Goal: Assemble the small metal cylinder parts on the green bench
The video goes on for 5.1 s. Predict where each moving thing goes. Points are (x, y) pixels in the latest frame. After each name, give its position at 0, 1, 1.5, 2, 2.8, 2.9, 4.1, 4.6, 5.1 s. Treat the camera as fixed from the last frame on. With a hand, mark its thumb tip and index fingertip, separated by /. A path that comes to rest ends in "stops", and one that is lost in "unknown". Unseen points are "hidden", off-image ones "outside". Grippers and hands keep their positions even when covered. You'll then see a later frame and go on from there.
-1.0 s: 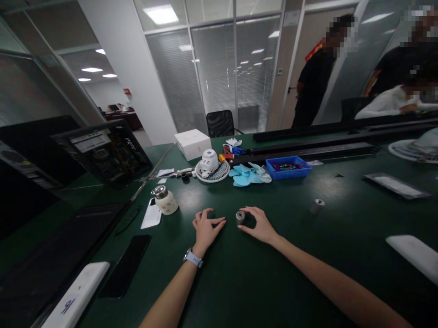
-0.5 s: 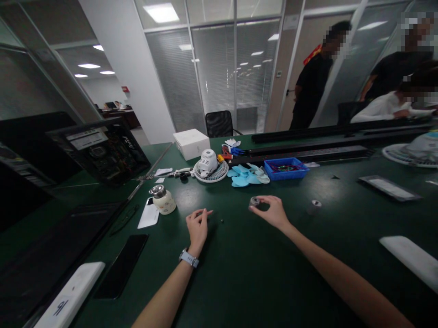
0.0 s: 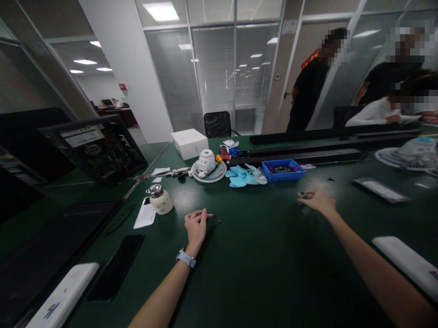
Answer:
small metal cylinder: (308, 208) (308, 208) (308, 208) (308, 208) (308, 208) (308, 208) (236, 219) stops
tiny dark screw: (220, 221) (255, 197) (300, 192) (300, 193) hidden hidden hidden hidden hidden
left hand: (206, 210)/(211, 215) (203, 211)/(205, 212) (204, 211)/(205, 212) (204, 212)/(205, 212) (204, 212)/(205, 212) (205, 212)/(205, 212) (206, 213)/(207, 213) (236, 216)/(235, 213) (215, 221)/(214, 219)
right hand: (299, 199)/(304, 197) (258, 199)/(255, 198) (303, 193)/(303, 192) (306, 195)/(303, 194) (306, 193)/(302, 191) (305, 194)/(303, 192) (233, 226)/(236, 217) stops

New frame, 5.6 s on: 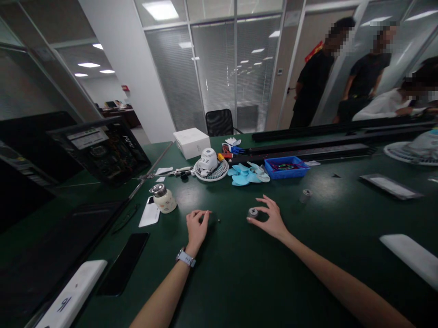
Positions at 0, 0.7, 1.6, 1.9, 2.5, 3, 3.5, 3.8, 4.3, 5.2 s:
small metal cylinder: (305, 196) (305, 196) (305, 196) (305, 196) (305, 196) (305, 196) (305, 196) (308, 194) (270, 199) (233, 217)
small metal cylinder: (253, 214) (313, 209) stops
tiny dark screw: (219, 220) (219, 220) (255, 207) (311, 200) (314, 202) (317, 202) hidden hidden hidden hidden
left hand: (208, 212)/(210, 213) (208, 212)/(210, 213) (208, 213)/(211, 215) (208, 212)/(211, 214) (208, 213)/(211, 214) (208, 213)/(211, 215) (209, 213)/(211, 215) (209, 213)/(211, 215) (209, 212)/(211, 215) (226, 210)/(227, 209)
right hand: (251, 219)/(253, 211) (313, 208)/(327, 200) (259, 209)/(255, 207) (316, 203)/(310, 199) (320, 205)/(315, 200) (320, 204)/(318, 201) (314, 201)/(321, 191) (302, 195)/(307, 189) (266, 204)/(266, 196) (232, 227)/(232, 212)

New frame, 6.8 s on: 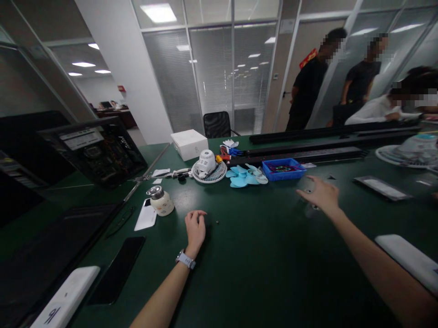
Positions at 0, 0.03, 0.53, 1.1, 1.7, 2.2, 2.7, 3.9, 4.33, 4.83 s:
small metal cylinder: (312, 210) (312, 210) (312, 210) (312, 210) (312, 210) (291, 210) (234, 218) (239, 216) (316, 207) (317, 206)
tiny dark screw: (217, 222) (217, 222) (215, 221) (309, 189) hidden hidden hidden hidden hidden hidden
left hand: (200, 215)/(205, 214) (200, 215)/(205, 214) (199, 218)/(205, 215) (201, 217)/(206, 215) (201, 217)/(205, 215) (202, 219)/(206, 215) (208, 215)/(209, 212) (215, 218)/(215, 211) (205, 216)/(210, 224) (203, 218)/(209, 225)
right hand: (290, 186)/(297, 178) (290, 186)/(297, 178) (216, 222)/(216, 220) (310, 188)/(311, 189) (313, 190)/(316, 188) (282, 213)/(285, 209) (229, 227)/(230, 212) (236, 220)/(236, 210) (308, 206)/(312, 201) (245, 223)/(243, 213)

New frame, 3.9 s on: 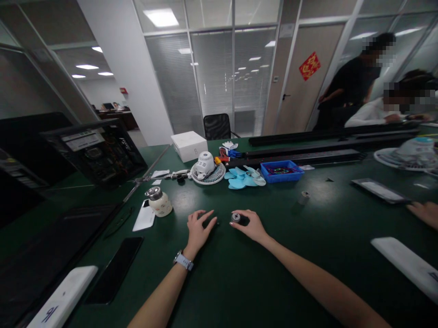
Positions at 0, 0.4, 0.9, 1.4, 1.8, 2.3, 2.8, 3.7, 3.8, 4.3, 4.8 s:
small metal cylinder: (304, 198) (304, 198) (304, 198) (304, 198) (304, 198) (304, 198) (304, 198) (235, 214) stops
small metal cylinder: (236, 218) (314, 209) stops
tiny dark screw: hidden (218, 224) (218, 224) (250, 209) (317, 202) (315, 202) hidden hidden hidden hidden hidden
left hand: (213, 219)/(213, 213) (203, 218)/(209, 226) (202, 219)/(207, 227) (202, 219)/(206, 228) (202, 219)/(207, 228) (202, 219)/(207, 227) (203, 219)/(207, 228) (203, 219)/(207, 228) (203, 219)/(207, 227) (234, 214)/(233, 211) (217, 220)/(217, 217)
right hand: (234, 222)/(234, 212) (306, 208)/(310, 204) (243, 225)/(241, 215) (254, 210)/(250, 208) (320, 203)/(318, 200) (318, 204)/(316, 202) (313, 200)/(316, 198) (234, 218)/(231, 209) (231, 220)/(228, 210) (231, 224)/(231, 209) (231, 225)/(231, 211)

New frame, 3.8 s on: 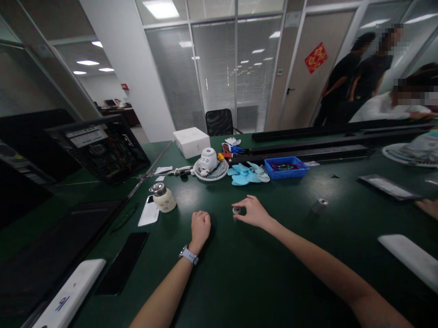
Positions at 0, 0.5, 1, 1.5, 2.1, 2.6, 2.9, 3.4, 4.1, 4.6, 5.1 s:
small metal cylinder: (237, 210) (239, 213) (236, 212) (244, 205) (315, 192) stops
small metal cylinder: (320, 206) (320, 206) (320, 206) (320, 206) (320, 206) (320, 206) (320, 206) (320, 206) (320, 206) (309, 203) (239, 214)
tiny dark screw: hidden hidden (223, 213) (220, 216) (220, 216) (220, 216) (218, 217) (311, 184) hidden hidden hidden
left hand: (206, 215)/(210, 223) (237, 209)/(236, 207) (220, 216)/(220, 213) (205, 212)/(212, 214) (206, 212)/(211, 218) (206, 213)/(211, 220) (206, 214)/(211, 220) (206, 214)/(210, 221) (206, 214)/(210, 221) (207, 213)/(211, 221) (221, 213)/(224, 209)
right hand: (234, 216)/(231, 205) (234, 219)/(234, 205) (234, 220)/(234, 207) (243, 209)/(244, 200) (311, 191)/(315, 190) (256, 197)/(254, 191) (219, 219)/(219, 215) (312, 183)/(312, 183) (323, 186)/(326, 184) (298, 204)/(303, 200) (234, 221)/(235, 211)

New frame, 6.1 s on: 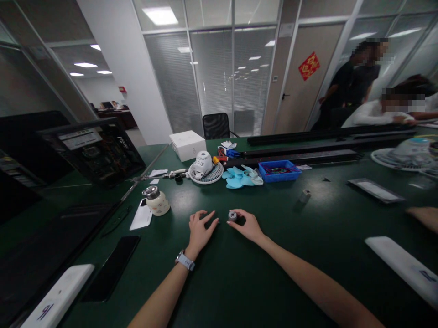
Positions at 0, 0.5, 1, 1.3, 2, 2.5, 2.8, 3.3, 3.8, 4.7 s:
small metal cylinder: (305, 196) (305, 196) (305, 196) (305, 196) (305, 196) (305, 196) (305, 196) (284, 191) (230, 219) (231, 220)
small metal cylinder: (233, 216) (319, 208) (316, 208) stops
tiny dark screw: (221, 219) (219, 222) (219, 222) (217, 224) (318, 202) (319, 202) hidden hidden hidden hidden
left hand: (216, 220)/(215, 213) (201, 220)/(206, 225) (199, 221)/(203, 225) (199, 222)/(203, 225) (200, 222)/(204, 225) (200, 222)/(205, 225) (201, 222)/(205, 225) (201, 221)/(206, 224) (219, 218)/(223, 215) (216, 223)/(217, 216)
right hand: (230, 222)/(230, 212) (312, 207)/(317, 204) (240, 223)/(239, 211) (218, 225)/(218, 222) (320, 201)/(319, 201) (319, 201)/(321, 202) (301, 192)/(311, 185) (280, 195)/(278, 186) (229, 225)/(224, 205) (228, 228)/(228, 215)

